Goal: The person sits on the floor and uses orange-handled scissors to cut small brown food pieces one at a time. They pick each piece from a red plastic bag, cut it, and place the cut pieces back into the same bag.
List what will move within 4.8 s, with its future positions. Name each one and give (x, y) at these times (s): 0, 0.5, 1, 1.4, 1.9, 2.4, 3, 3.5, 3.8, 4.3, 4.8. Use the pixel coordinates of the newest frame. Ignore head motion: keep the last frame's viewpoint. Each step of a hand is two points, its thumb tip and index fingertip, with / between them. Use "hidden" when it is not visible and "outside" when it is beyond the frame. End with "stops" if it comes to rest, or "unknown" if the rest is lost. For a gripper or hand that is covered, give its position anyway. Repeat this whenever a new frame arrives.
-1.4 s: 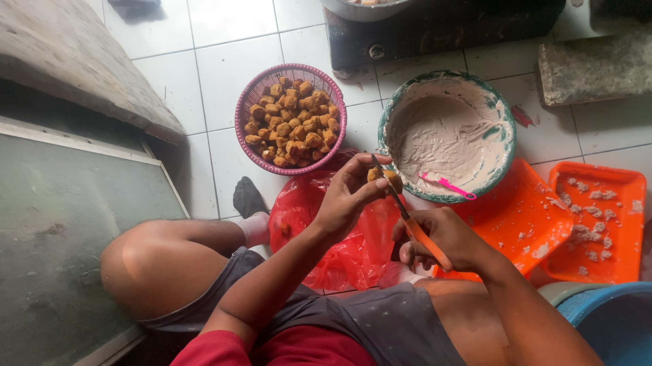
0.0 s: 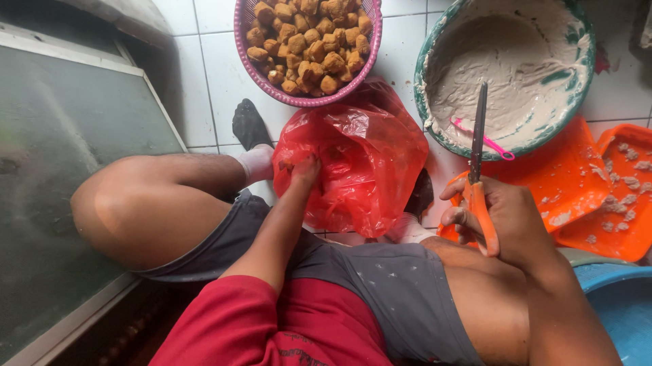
orange-handled scissors: (474, 184) (467, 181) (459, 185) (473, 184) (463, 230) (459, 221) (458, 194) (450, 183) (463, 176) (475, 169) (473, 176)
brown fried tofu piece: hidden hidden hidden (384, 165) (441, 97) (459, 155) (450, 142) (444, 129) (348, 78) hidden hidden
brown fried tofu piece: hidden hidden hidden hidden (395, 113) (418, 156) (417, 154) (408, 152) (369, 98) (394, 100) (433, 132)
left hand: (321, 168)/(323, 150) (343, 145)/(330, 139) (336, 167)/(340, 155) (387, 172)/(386, 170) (427, 103)/(448, 81) (452, 167)/(452, 154) (449, 161)/(458, 142) (408, 131)/(434, 124) (370, 88)/(382, 75) (386, 88)/(397, 72) (432, 140)/(444, 119)
right hand: (450, 208)/(447, 196) (446, 204)/(441, 199) (438, 213)/(437, 202) (450, 213)/(446, 202) (491, 293)/(426, 247) (447, 281)/(430, 242) (436, 219)/(444, 201) (437, 216)/(432, 206) (442, 202)/(439, 201) (442, 189)/(446, 188) (442, 198)/(440, 190)

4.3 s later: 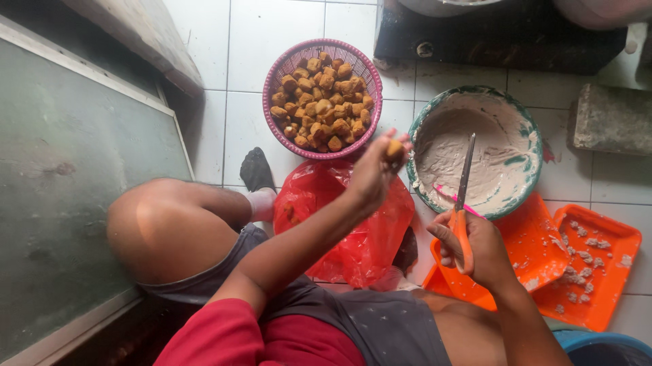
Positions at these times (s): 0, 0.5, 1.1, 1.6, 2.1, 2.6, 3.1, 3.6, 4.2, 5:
orange-handled scissors: (458, 210) (458, 215) (430, 246) (436, 245) (436, 234) (441, 219) (450, 229) (463, 223) (456, 225) (449, 239)
brown fried tofu piece: (393, 151) (426, 177) (411, 155) (434, 196) (422, 184) (410, 165) hidden hidden hidden hidden
left hand: (388, 141)/(396, 131) (426, 183)/(434, 169) (402, 161)/(417, 150) (431, 208)/(437, 201) (407, 183)/(424, 179) (397, 168)/(400, 167) (349, 153)/(352, 153) (307, 217)/(303, 209) (322, 235)/(320, 217) (401, 166)/(414, 155)
right hand: (433, 225)/(435, 226) (433, 232)/(430, 226) (447, 288)/(401, 265) (428, 283)/(418, 269) (425, 269)/(417, 254) (426, 242)/(424, 240) (433, 249)/(431, 245) (444, 247)/(441, 240) (436, 250)/(435, 242) (445, 272)/(424, 259)

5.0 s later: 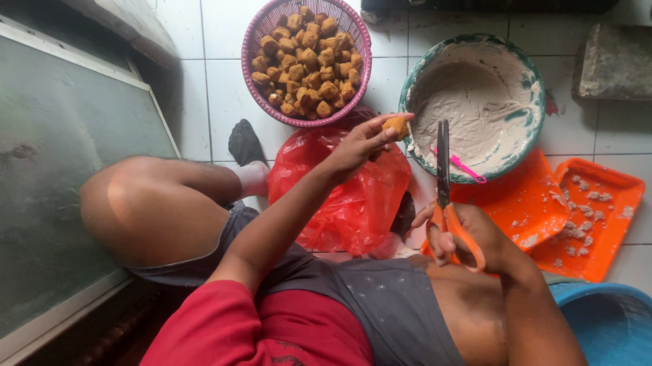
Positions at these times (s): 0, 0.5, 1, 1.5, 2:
orange-handled scissors: (444, 205) (432, 221) (425, 216) (435, 206) (441, 186)
brown fried tofu piece: (396, 127) (416, 137) (411, 164) (422, 157) (408, 130)
left hand: (393, 133)/(407, 121) (401, 138)/(416, 127) (415, 174)/(409, 161) (415, 167)/(424, 148) (391, 137)/(398, 121)
right hand: (440, 240)/(420, 228) (458, 261)/(419, 249) (429, 271)/(407, 236) (426, 238)/(419, 223) (424, 214)/(423, 208)

